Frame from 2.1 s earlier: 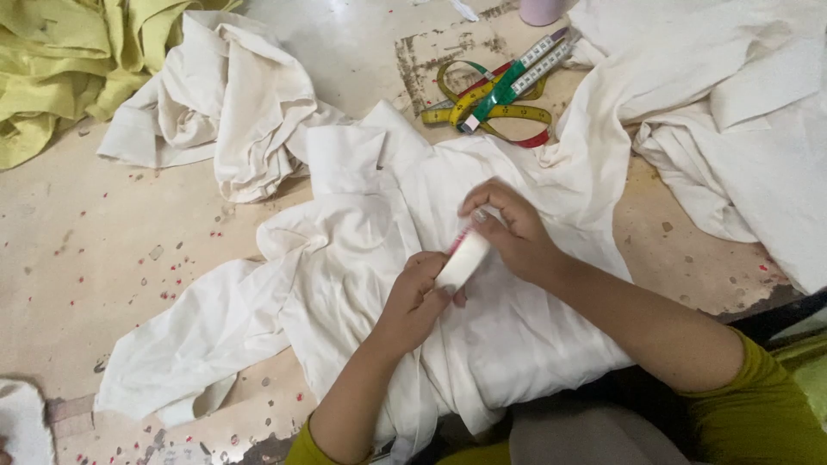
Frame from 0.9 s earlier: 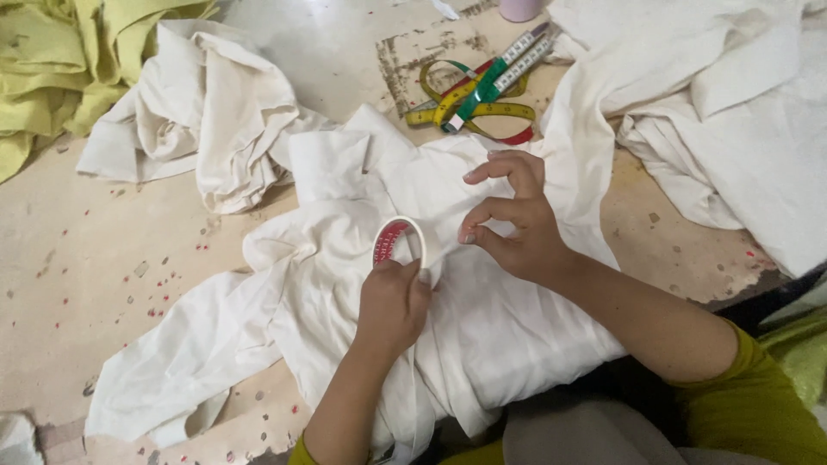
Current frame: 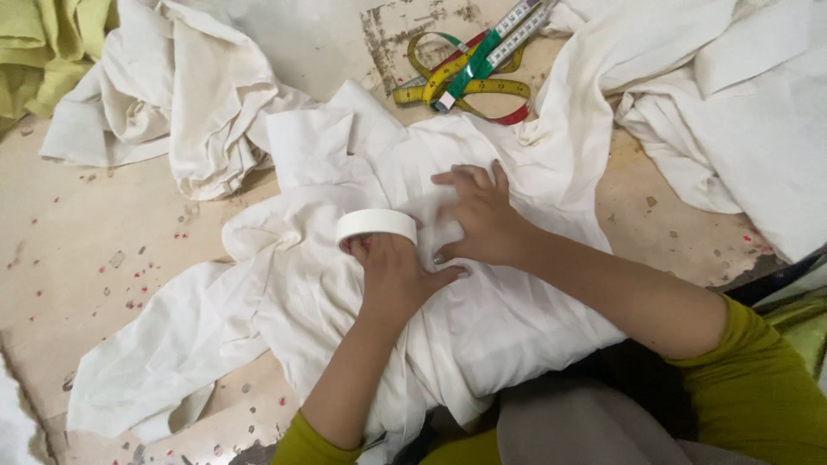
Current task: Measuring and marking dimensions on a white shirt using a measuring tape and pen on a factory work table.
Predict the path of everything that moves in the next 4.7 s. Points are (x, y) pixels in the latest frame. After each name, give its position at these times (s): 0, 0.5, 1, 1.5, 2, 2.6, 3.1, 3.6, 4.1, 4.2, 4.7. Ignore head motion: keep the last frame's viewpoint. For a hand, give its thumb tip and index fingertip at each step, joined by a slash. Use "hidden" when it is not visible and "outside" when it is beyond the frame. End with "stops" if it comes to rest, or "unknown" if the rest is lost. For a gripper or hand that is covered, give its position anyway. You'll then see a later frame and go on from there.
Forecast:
white masking tape roll: (376, 230) (369, 238) (378, 257) (401, 265) (418, 237) (438, 10) hidden hidden hidden hidden hidden
purple pen: outside (490, 1) (478, 2) (509, 8) (398, 224) (428, 33) (481, 227) (470, 210) stops
multicolored measuring tape: (468, 71) (468, 71) (468, 71) (468, 71) (468, 71) outside (465, 48) hidden hidden hidden hidden
left hand: (456, 275)/(409, 228) (378, 252)/(376, 205) (379, 240)/(410, 224) (398, 250)/(431, 254) (386, 241)/(389, 231) (429, 267)/(430, 244) (440, 271)/(430, 240) stops
right hand: (433, 257)/(444, 229) (522, 16)/(495, 9) (514, 8)/outside (600, 18)/outside (441, 233)/(416, 204) (475, 31)/outside (434, 237)/(444, 224) (433, 248)/(452, 245) (439, 241)/(456, 243) (436, 239)/(458, 241) (439, 234)/(457, 239)

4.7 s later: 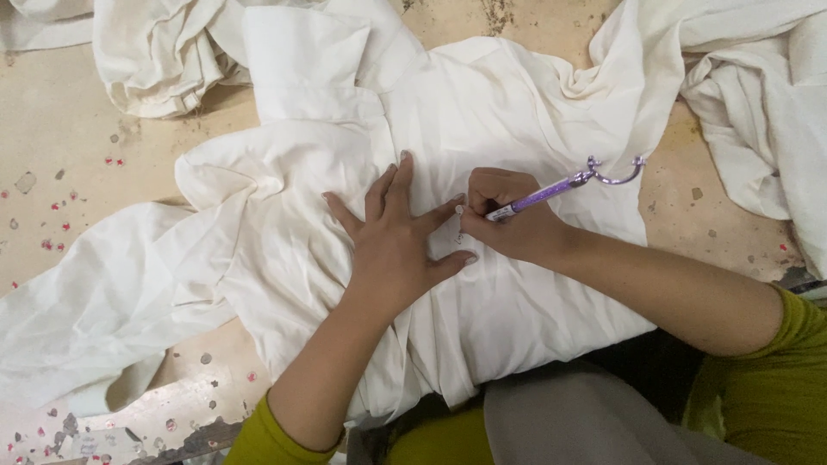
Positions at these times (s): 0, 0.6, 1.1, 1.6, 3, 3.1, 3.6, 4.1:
purple pen: (540, 196) (540, 194) (563, 178) (539, 183) (541, 198) stops
right hand: (466, 209)/(490, 219) (469, 207)/(493, 217) (460, 193)/(488, 190) (466, 202)/(488, 206) (473, 224)/(498, 225) (471, 226)/(497, 227) (475, 221)/(499, 223) (478, 220)/(502, 223)

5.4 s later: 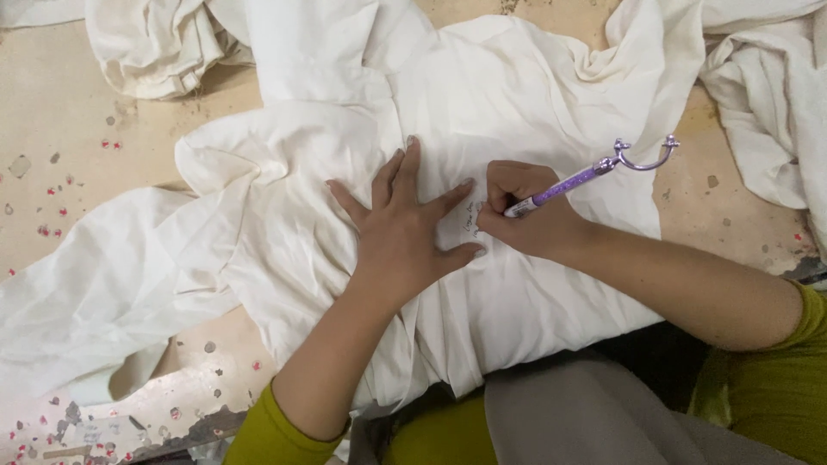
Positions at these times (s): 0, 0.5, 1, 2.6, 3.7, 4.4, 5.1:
purple pen: (560, 189) (556, 190) (616, 117) outside stops
white shirt: (430, 212) (430, 212) (430, 212) (474, 276) (441, 151) (459, 204) (470, 234)
left hand: (476, 253)/(468, 189) (478, 253)/(468, 188) (479, 255)/(465, 180) (209, 206)/(184, 207) outside (248, 301)/(150, 272) (167, 402)/(143, 319)
right hand: (488, 209)/(517, 212) (486, 210)/(512, 214) (567, 111)/(535, 151) (719, 98)/(716, 74) outside (694, 174)/(718, 124) (732, 59)/(732, 84)

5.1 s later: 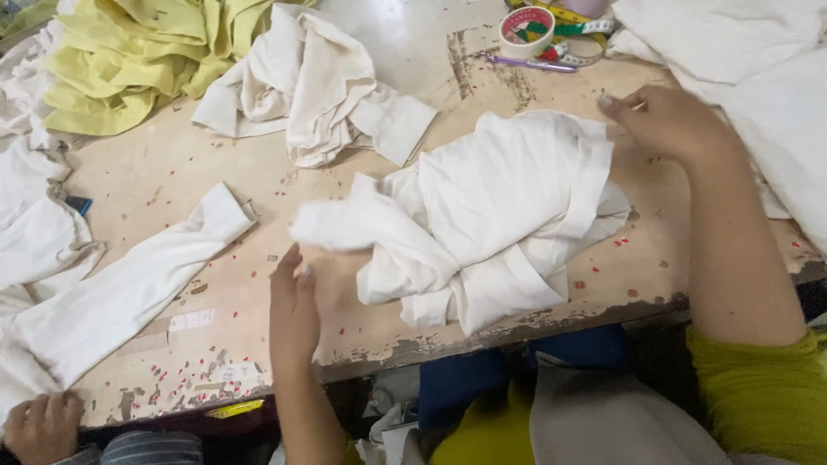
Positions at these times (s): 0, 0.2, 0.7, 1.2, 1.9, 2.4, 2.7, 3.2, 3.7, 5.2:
white shirt: (485, 220) (462, 221) (548, 205) outside outside outside (749, 32) stops
white shirt: (782, 129) (782, 129) (782, 129) (782, 129) (782, 129) (782, 129) (782, 129) (561, 200) (489, 252) (460, 246)
left hand: (309, 265)/(298, 245) (403, 229)/(365, 209) (482, 166)/(470, 152) (663, 168)/(676, 127) (638, 177)/(637, 174) (640, 172)/(643, 164) (646, 166)/(645, 159) (488, 182)/(483, 151) (374, 261)/(361, 231) (241, 190)/(296, 198)
right hand: (598, 96)/(622, 113) (513, 188)/(547, 128) (568, 184)/(565, 173) outside (694, 25)/(693, 19) outside (750, 122)/outside (640, 177)/(595, 153) (582, 164)/(579, 133) (802, 87)/(809, 71)

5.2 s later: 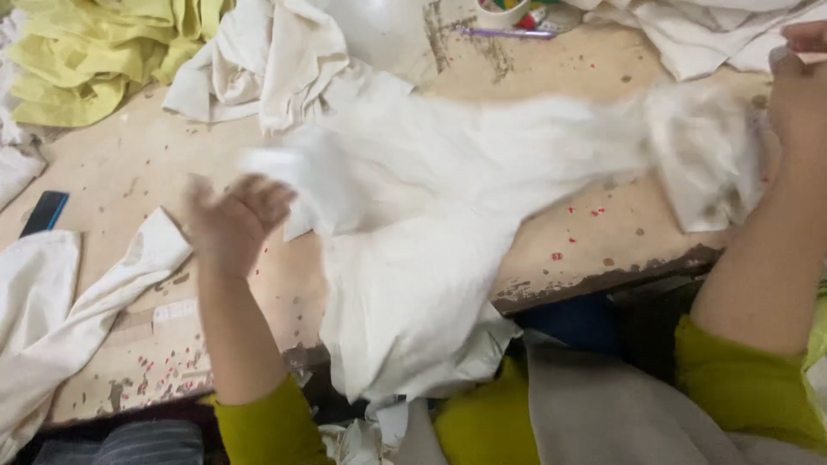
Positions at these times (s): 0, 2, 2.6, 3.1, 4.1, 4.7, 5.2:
white shirt: (426, 232) (446, 202) (452, 237) (465, 247) (511, 199) (481, 230) (496, 233)
left hand: (204, 186)/(263, 191) (200, 126)/(148, 96) (312, 204)/(262, 200) (380, 228)/(412, 188) (156, 246)/(146, 233) (382, 254)/(364, 213) (510, 138)/(497, 145)
right hand: (771, 56)/(776, 39) (808, 87)/(826, 61) (596, 147)/(593, 147) (451, 212)/(424, 174) (558, 4)/outside (640, 162)/(658, 120) (578, 149)/(592, 108)

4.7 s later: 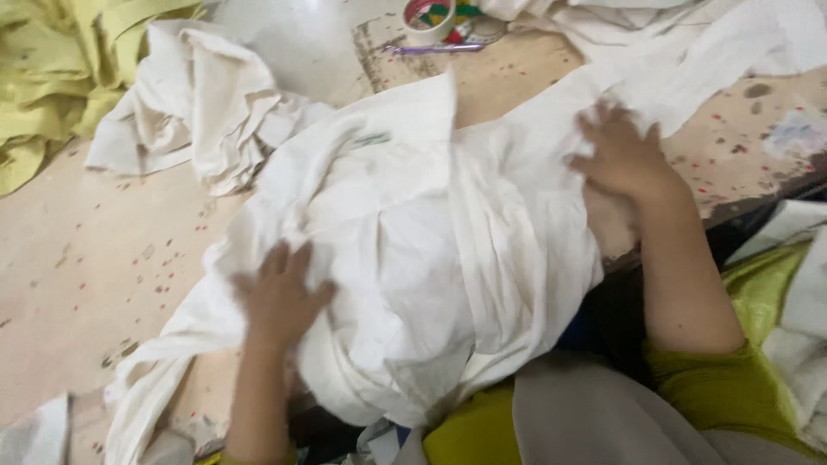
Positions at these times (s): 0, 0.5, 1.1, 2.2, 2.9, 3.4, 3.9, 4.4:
white shirt: (420, 252) (436, 251) (438, 243) (424, 251) (399, 255) (402, 244) (384, 256) (380, 256)
left hand: (332, 285)/(308, 246) (442, 151)/(432, 158) (396, 221)/(364, 179) (453, 254)/(424, 204) (446, 322)/(430, 268) (314, 365)/(293, 372) (281, 377)/(285, 400) (313, 395)/(299, 380)
right hand: (565, 160)/(576, 118) (508, 153)/(516, 112) (583, 177)/(585, 196) (512, 179)/(566, 98) (383, 182)/(373, 157) (269, 247)/(271, 223) (257, 175)/(229, 159) (275, 124)/(269, 123)

